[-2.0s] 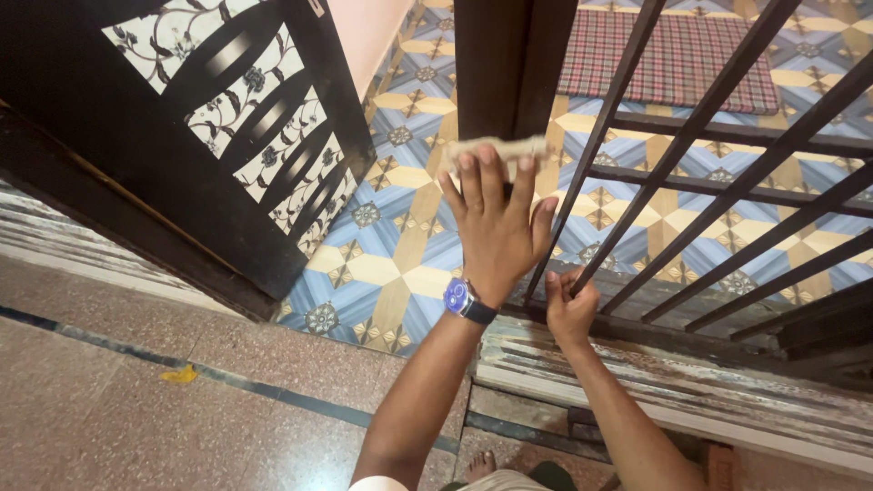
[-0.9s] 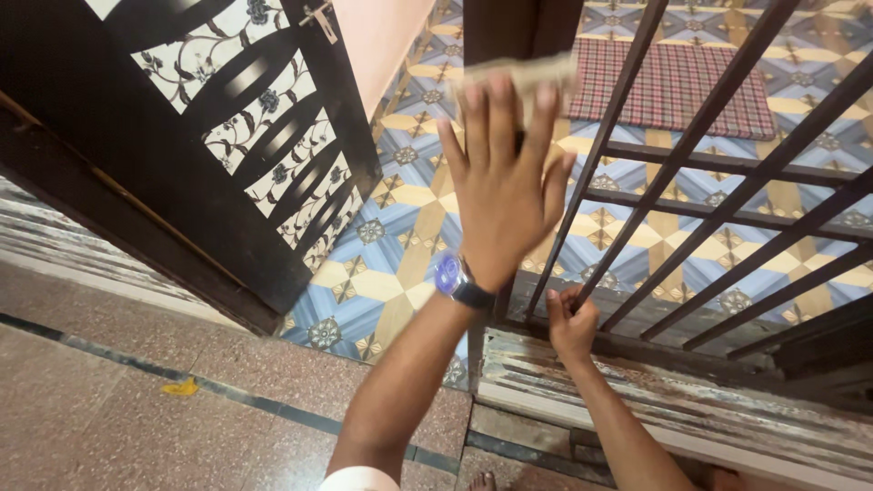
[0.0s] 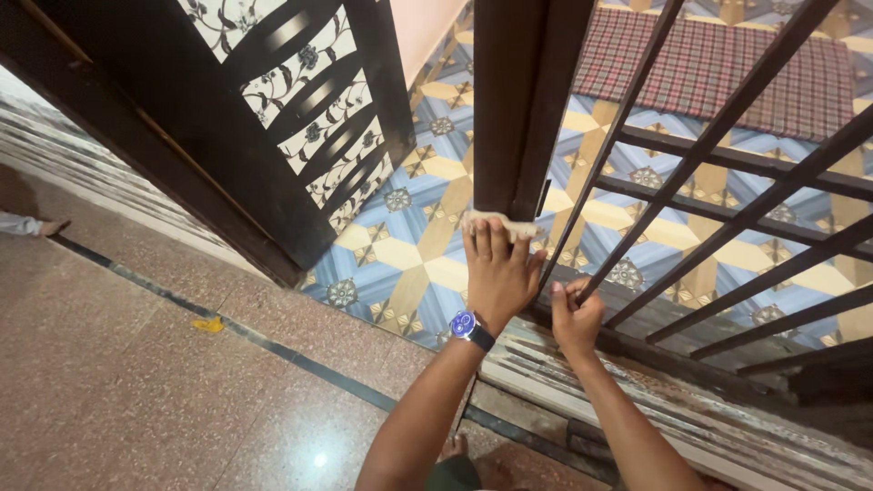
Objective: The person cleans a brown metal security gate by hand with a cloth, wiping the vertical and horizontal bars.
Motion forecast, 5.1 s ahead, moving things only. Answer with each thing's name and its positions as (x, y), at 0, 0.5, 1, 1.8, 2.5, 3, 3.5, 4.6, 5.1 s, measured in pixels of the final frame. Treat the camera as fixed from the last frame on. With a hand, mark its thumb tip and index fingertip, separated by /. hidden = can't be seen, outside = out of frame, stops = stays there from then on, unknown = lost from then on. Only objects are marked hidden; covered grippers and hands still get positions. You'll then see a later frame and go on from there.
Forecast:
small beige cloth: (502, 226) (493, 250) outside (522, 73) (494, 194) (498, 193) (477, 271) (465, 295) (472, 318)
left hand: (542, 253)/(524, 223) (537, 280)/(491, 247) (607, 84)/outside (571, 198)/(506, 79) (530, 276)/(488, 188) (525, 284)/(491, 201) (504, 327)/(483, 262) (474, 311)/(463, 279) (466, 314)/(473, 316)
right hand: (557, 282)/(566, 296) (559, 283)/(566, 297) (565, 286)/(571, 303) (577, 291)/(578, 306) (575, 294)/(578, 309) (574, 294)/(576, 311) (574, 296)/(576, 313) (570, 296)/(573, 314) (523, 349)/(564, 337)

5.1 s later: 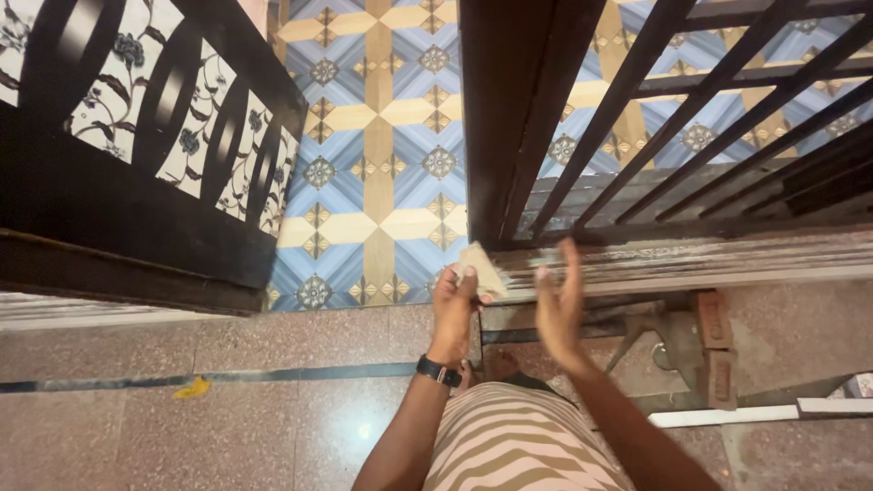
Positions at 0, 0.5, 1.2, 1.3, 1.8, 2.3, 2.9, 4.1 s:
small beige cloth: (479, 269) (517, 255) (506, 236) (501, 233) (504, 219) (503, 198) (510, 186) (514, 170)
left hand: (472, 268)/(479, 266) (467, 270)/(449, 260) (484, 189)/(449, 139) (478, 185)/(446, 136) (475, 181)/(455, 154) (473, 174)/(455, 151) (476, 174)/(456, 152) (468, 170)/(453, 146)
right hand: (542, 273)/(571, 242) (530, 268)/(533, 252) (515, 241)/(509, 238) (507, 239)/(502, 233) (497, 243)/(513, 209) (493, 220)/(506, 184) (503, 214)/(515, 175) (494, 196)/(519, 143)

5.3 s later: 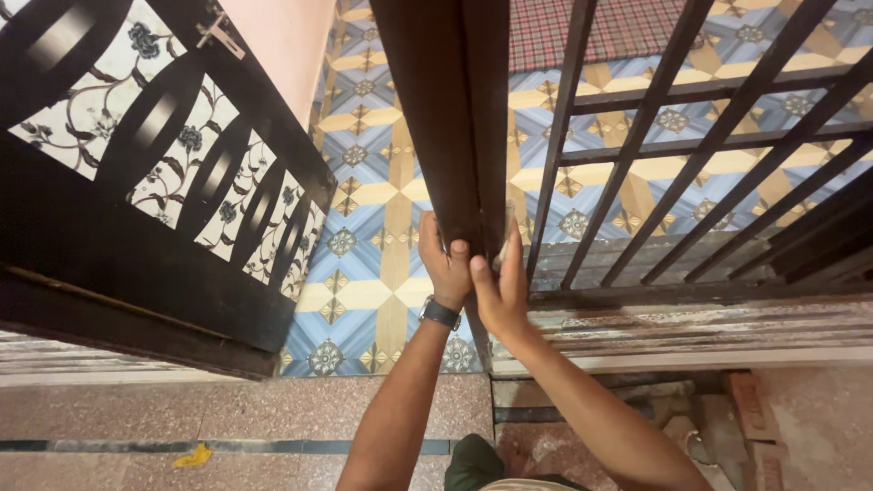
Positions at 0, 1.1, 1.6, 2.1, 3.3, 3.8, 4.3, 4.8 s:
small beige cloth: (503, 245) (505, 204) (506, 186) (508, 172) (516, 119) (512, 244) (510, 283) (519, 319)
right hand: (473, 255)/(512, 211) (458, 242)/(509, 177) (473, 213)/(523, 143) (462, 209)/(517, 136) (463, 174)/(533, 109) (482, 266)/(518, 218) (488, 298)/(518, 269) (518, 336)/(518, 312)

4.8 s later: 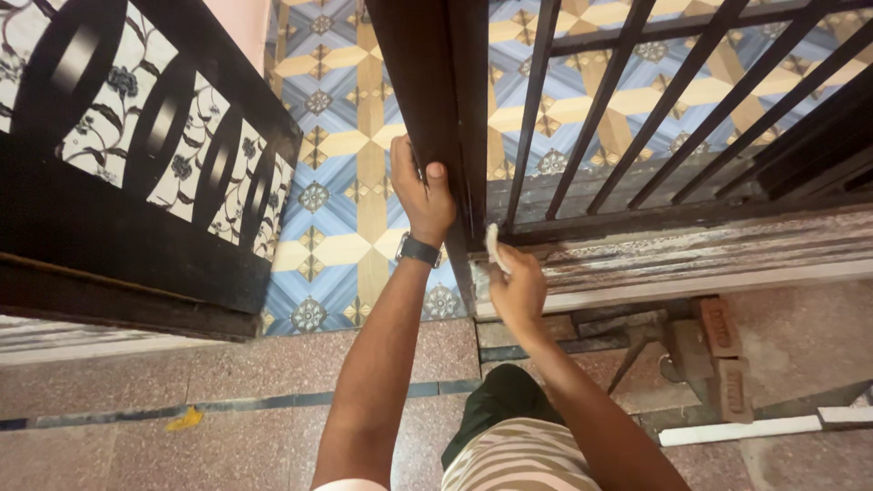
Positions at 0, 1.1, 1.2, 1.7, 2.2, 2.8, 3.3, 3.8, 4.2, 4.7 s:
small beige cloth: (494, 247) (502, 214) (499, 212) (502, 216) (501, 266) (458, 277) (508, 230) (514, 217) (517, 219) (518, 205)
left hand: (437, 161)/(429, 134) (445, 164)/(434, 135) (444, 160)/(433, 133) (448, 157)/(436, 134) (456, 141)/(436, 114) (465, 276)/(460, 286) (513, 239)/(503, 225) (523, 233)/(515, 212) (531, 235)/(513, 207) (527, 232)/(516, 201)
right hand: (494, 264)/(492, 240) (493, 244)/(497, 215) (496, 247)/(498, 219) (500, 245)/(499, 218) (519, 270)/(500, 243) (545, 244)/(548, 223) (610, 175)/(561, 166) (580, 151)/(549, 188) (592, 144)/(553, 187) (593, 142)/(553, 187)

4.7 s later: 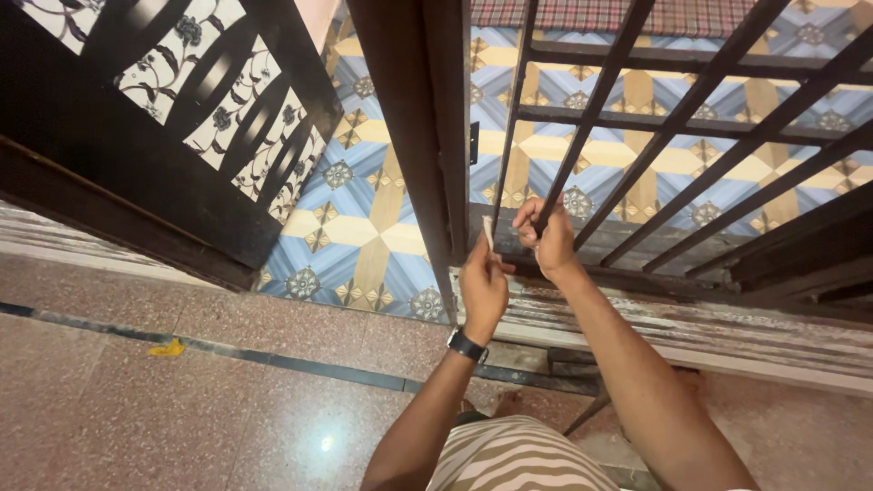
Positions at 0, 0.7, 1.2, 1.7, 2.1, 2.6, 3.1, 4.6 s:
small beige cloth: (488, 233) (487, 228) (488, 225) (492, 212) (491, 218) (490, 208) (490, 195) (500, 168)
left hand: (491, 259)/(487, 229) (493, 258)/(485, 222) (494, 251)/(493, 220) (505, 239)/(501, 202) (498, 243)/(491, 203) (501, 231)/(499, 194) (498, 221)/(491, 188) (507, 206)/(501, 160)

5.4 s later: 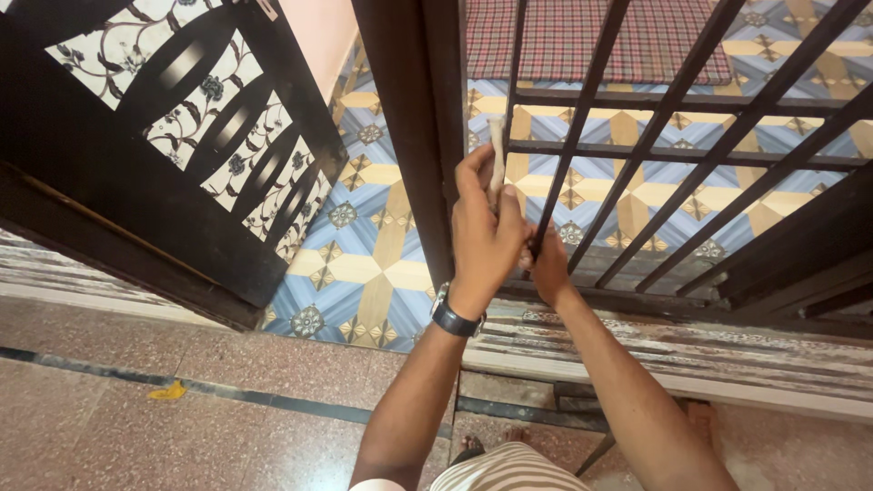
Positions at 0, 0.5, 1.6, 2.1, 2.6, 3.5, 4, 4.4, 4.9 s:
small beige cloth: (496, 160) (498, 154) (503, 137) (503, 133) (500, 117) (507, 33) (497, 214) (490, 253) (485, 274)
left hand: (504, 195)/(487, 154) (503, 181)/(489, 138) (521, 168)/(488, 116) (526, 167)/(485, 114) (526, 154)/(481, 97) (530, 53)/outside (512, 230)/(481, 184) (506, 268)/(479, 232) (489, 295)/(482, 261)

